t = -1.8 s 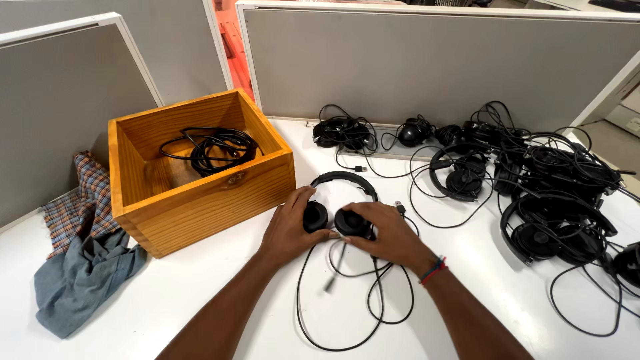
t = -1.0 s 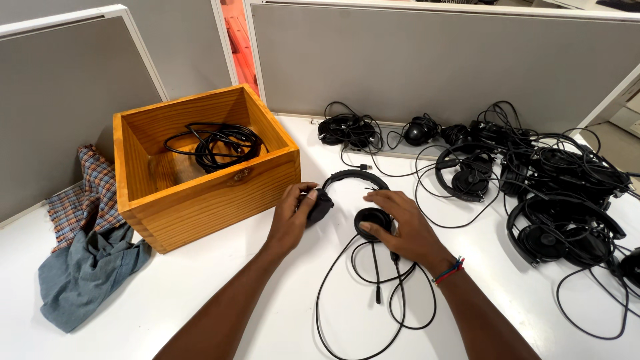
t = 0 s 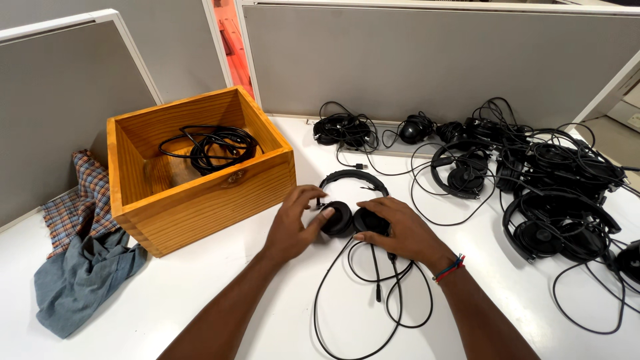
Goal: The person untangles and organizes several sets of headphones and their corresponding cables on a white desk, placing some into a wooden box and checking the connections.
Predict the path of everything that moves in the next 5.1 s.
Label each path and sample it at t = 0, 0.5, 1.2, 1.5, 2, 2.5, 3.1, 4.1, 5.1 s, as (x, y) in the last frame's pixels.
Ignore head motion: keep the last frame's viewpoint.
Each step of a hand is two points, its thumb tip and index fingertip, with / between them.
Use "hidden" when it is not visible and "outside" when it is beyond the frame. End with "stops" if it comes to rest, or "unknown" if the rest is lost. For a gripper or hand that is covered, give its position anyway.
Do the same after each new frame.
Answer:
black wired headset with boom microphone: (353, 206) (353, 205) (352, 215) (351, 216) (347, 221) (353, 217) (348, 214) (334, 219) (335, 216)
left hand: (334, 213)/(326, 194) (342, 237)/(337, 203) (348, 260)/(335, 221) (342, 220)/(315, 185) (327, 214)/(302, 187) (319, 197)/(334, 202) (339, 217)/(336, 188) (309, 218)/(300, 191) (319, 237)/(316, 213)
right hand: (357, 241)/(360, 205) (369, 244)/(365, 199) (372, 231)/(374, 193) (371, 221)/(378, 195) (359, 230)/(369, 184) (367, 211)/(371, 186) (362, 229)/(363, 204) (356, 242)/(350, 207) (355, 228)/(371, 223)

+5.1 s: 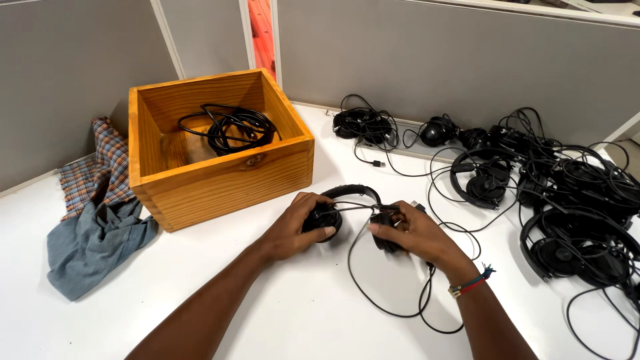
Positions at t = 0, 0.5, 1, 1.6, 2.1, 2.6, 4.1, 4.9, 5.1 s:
black wired headset with boom microphone: (350, 214) (357, 208) (350, 212) (338, 214) (337, 216) (333, 215) (341, 223) (347, 210) (345, 211)
left hand: (332, 234)/(330, 209) (326, 228)/(328, 204) (329, 221)/(325, 203) (327, 219)/(324, 201) (330, 220)/(323, 199) (321, 222)/(327, 196) (318, 248)/(340, 233) (327, 252)/(346, 237) (325, 251)/(345, 237)
right hand: (370, 228)/(385, 225) (424, 186)/(402, 193) (418, 239)/(381, 214) (371, 249)/(371, 211) (408, 224)/(382, 225) (348, 265)/(342, 257) (360, 257)/(350, 215) (389, 201)/(385, 206) (390, 200)/(382, 190)

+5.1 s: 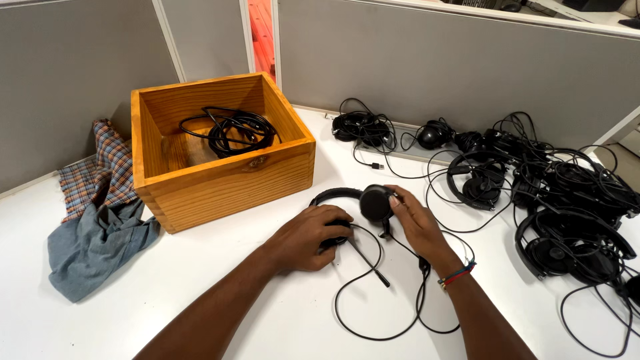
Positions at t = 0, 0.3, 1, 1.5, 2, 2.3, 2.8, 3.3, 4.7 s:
left hand: (331, 251)/(350, 238) (333, 255)/(345, 242) (373, 233)/(366, 195) (369, 240)/(364, 202) (367, 236)/(359, 199) (368, 236)/(360, 200) (366, 237)/(357, 199) (363, 234)/(356, 197) (363, 234)/(360, 195)
right hand: (394, 201)/(385, 192) (379, 207)/(374, 195) (384, 244)/(383, 198) (387, 236)/(385, 220) (381, 238)/(383, 226) (388, 226)/(388, 222) (376, 236)/(381, 229) (378, 223)/(377, 219) (382, 221)/(382, 200)

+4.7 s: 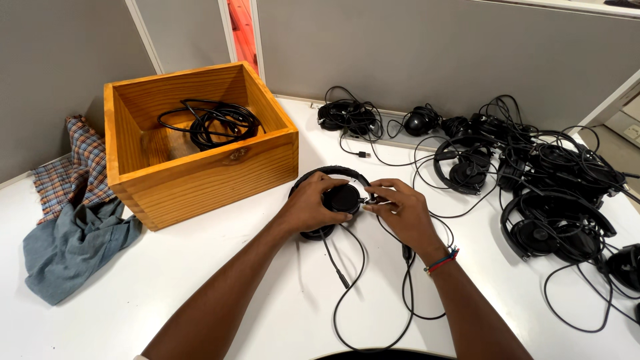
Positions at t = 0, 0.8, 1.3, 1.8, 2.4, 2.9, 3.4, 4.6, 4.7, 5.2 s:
right hand: (367, 208)/(366, 188) (369, 210)/(365, 194) (367, 209)/(366, 195) (368, 207)/(367, 194) (367, 208)/(366, 194) (367, 209)/(366, 196) (371, 205)/(368, 195) (367, 204)/(360, 188) (366, 204)/(365, 192) (361, 222)/(363, 202)

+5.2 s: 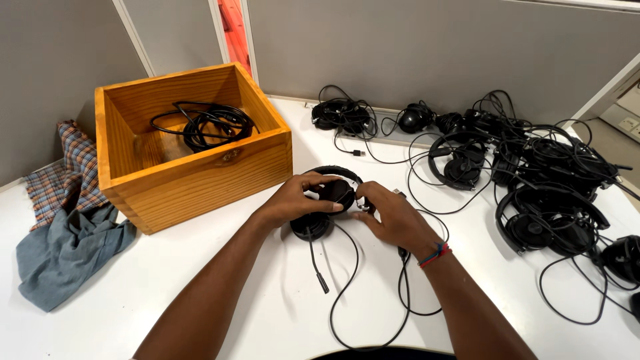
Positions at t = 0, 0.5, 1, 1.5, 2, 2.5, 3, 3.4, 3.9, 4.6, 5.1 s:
right hand: (355, 219)/(356, 198) (358, 199)/(355, 184) (360, 200)/(362, 180) (357, 199)/(358, 190) (361, 193)/(360, 186) (359, 196)/(354, 187) (360, 198)/(356, 189) (361, 197)/(356, 188) (362, 198)/(358, 190) (361, 199)/(361, 174) (362, 195)/(362, 177)

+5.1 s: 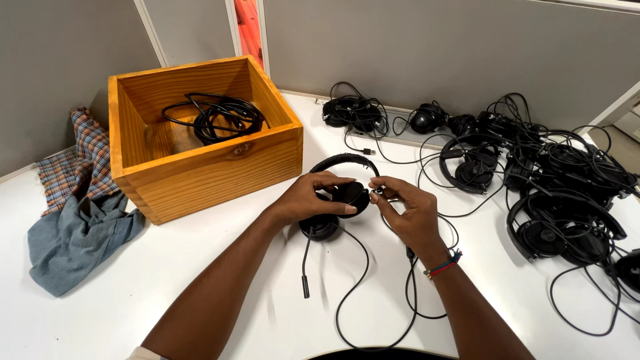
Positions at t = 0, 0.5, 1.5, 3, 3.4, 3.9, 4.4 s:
left hand: (352, 215)/(353, 186) (352, 215)/(354, 187) (353, 219)/(354, 192) (357, 223)/(348, 191) stops

